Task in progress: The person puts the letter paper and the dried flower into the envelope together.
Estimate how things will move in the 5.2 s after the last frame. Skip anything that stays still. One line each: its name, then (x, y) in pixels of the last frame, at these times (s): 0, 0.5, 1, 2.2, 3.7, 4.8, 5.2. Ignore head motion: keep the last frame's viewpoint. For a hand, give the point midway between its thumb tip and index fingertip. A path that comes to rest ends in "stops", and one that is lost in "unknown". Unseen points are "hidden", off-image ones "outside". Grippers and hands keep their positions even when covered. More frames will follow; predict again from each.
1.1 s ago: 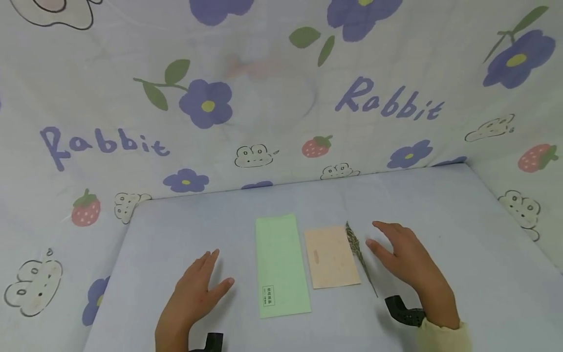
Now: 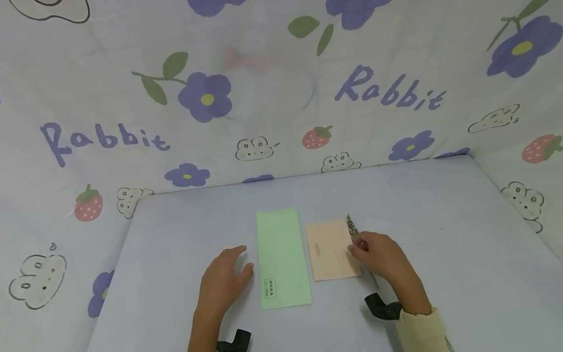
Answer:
left hand: (256, 249) (265, 251) (270, 252) (282, 246) (288, 245) (278, 249) (275, 248)

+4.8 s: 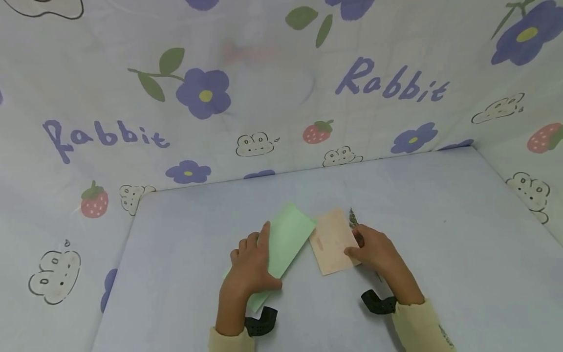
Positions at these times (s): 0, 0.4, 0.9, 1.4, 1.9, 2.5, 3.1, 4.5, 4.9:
light green envelope: (276, 254) (274, 254) (270, 256) (271, 256) (275, 255) (281, 257) (283, 255) (289, 258) (289, 259)
peach letter paper: (334, 242) (335, 238) (343, 236) (355, 226) (365, 215) (356, 226) (358, 232) (354, 230) (353, 230)
left hand: (280, 245) (277, 244) (274, 246) (274, 249) (278, 251) (284, 251) (287, 251) (293, 254) (295, 253)
right hand: (348, 239) (349, 230) (353, 225) (369, 209) (374, 209) (367, 213) (370, 216) (367, 212) (367, 212)

